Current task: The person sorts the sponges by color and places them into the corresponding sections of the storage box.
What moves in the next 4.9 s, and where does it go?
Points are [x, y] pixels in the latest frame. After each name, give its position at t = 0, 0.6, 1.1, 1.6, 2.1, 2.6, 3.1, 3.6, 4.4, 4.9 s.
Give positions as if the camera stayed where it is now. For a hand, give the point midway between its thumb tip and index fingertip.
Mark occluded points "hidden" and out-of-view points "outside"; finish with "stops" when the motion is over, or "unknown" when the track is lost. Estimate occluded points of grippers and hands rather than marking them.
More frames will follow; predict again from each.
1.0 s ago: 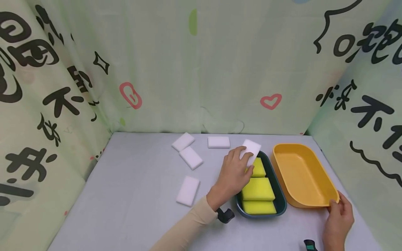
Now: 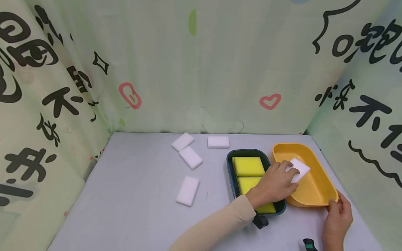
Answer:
white sponge: [298, 169] [316, 186] [313, 193] [311, 194] [312, 197] [306, 195] stops
left hand: [301, 177] [317, 192] [315, 195] [308, 197] [308, 195] [310, 192] [298, 188] [280, 183] [246, 182] [221, 178]

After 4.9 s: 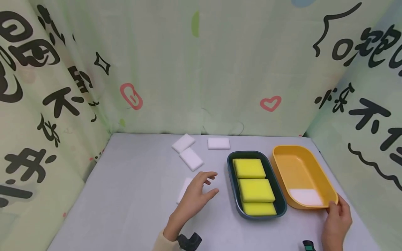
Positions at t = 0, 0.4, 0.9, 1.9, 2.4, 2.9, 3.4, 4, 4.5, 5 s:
white sponge: [185, 188] [185, 188] [189, 190] [193, 190] [194, 190] [197, 185] [206, 177] [224, 168] [252, 166] [280, 165]
left hand: [222, 180] [200, 181] [192, 188] [195, 190] [196, 187] [199, 181] [207, 172] [225, 163] [252, 161] [278, 160]

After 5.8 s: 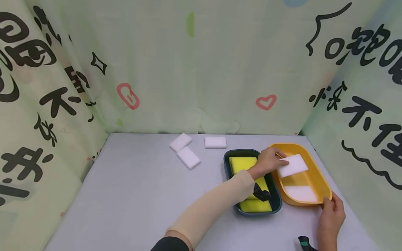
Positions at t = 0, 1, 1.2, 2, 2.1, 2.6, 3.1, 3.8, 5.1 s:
white sponge: [292, 165] [296, 168] [294, 169] [297, 179] stops
left hand: [291, 159] [296, 162] [295, 162] [295, 173] [294, 174] [292, 179] [293, 170] [283, 156] [233, 137]

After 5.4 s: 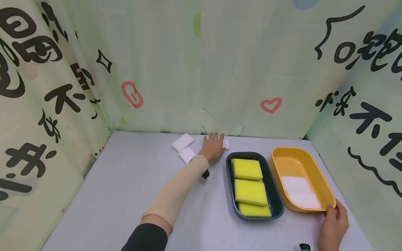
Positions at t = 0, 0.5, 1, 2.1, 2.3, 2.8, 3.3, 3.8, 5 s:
white sponge: [224, 144] [223, 144] [226, 145] [240, 146] [246, 148] [254, 150] [265, 149] [278, 152] [291, 158]
left hand: [229, 141] [225, 143] [228, 144] [244, 146] [250, 145] [256, 142] [267, 143] [278, 146] [288, 154]

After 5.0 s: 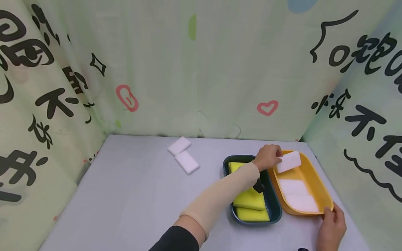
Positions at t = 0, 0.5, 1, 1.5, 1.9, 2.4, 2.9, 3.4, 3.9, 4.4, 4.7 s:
white sponge: [288, 162] [288, 167] [288, 170] [291, 173] [163, 208] stops
yellow plastic tray: [300, 183] [300, 183] [300, 183] [300, 183] [300, 183] [300, 183] [301, 183] [304, 182] [300, 177] [274, 178] [251, 182]
left hand: [285, 156] [285, 160] [285, 162] [282, 168] [285, 166] [285, 160] [267, 155] [257, 157] [258, 154] [239, 150] [217, 157]
right hand: [332, 201] [332, 201] [333, 201] [332, 201] [332, 201] [331, 199] [336, 201] [341, 199] [341, 195] [315, 189] [292, 185]

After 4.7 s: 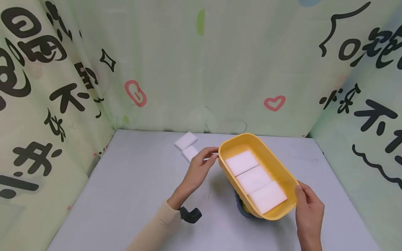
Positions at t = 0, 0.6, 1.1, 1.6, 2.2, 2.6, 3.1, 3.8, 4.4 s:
yellow plastic tray: [258, 176] [214, 192] [189, 201] [187, 207] [188, 199] [189, 193] stops
left hand: [224, 151] [176, 178] [155, 195] [155, 206] [159, 200] [160, 198] [158, 181] [161, 149] [171, 140]
right hand: [299, 180] [253, 175] [223, 175] [218, 177] [220, 170] [224, 174] [226, 178] stops

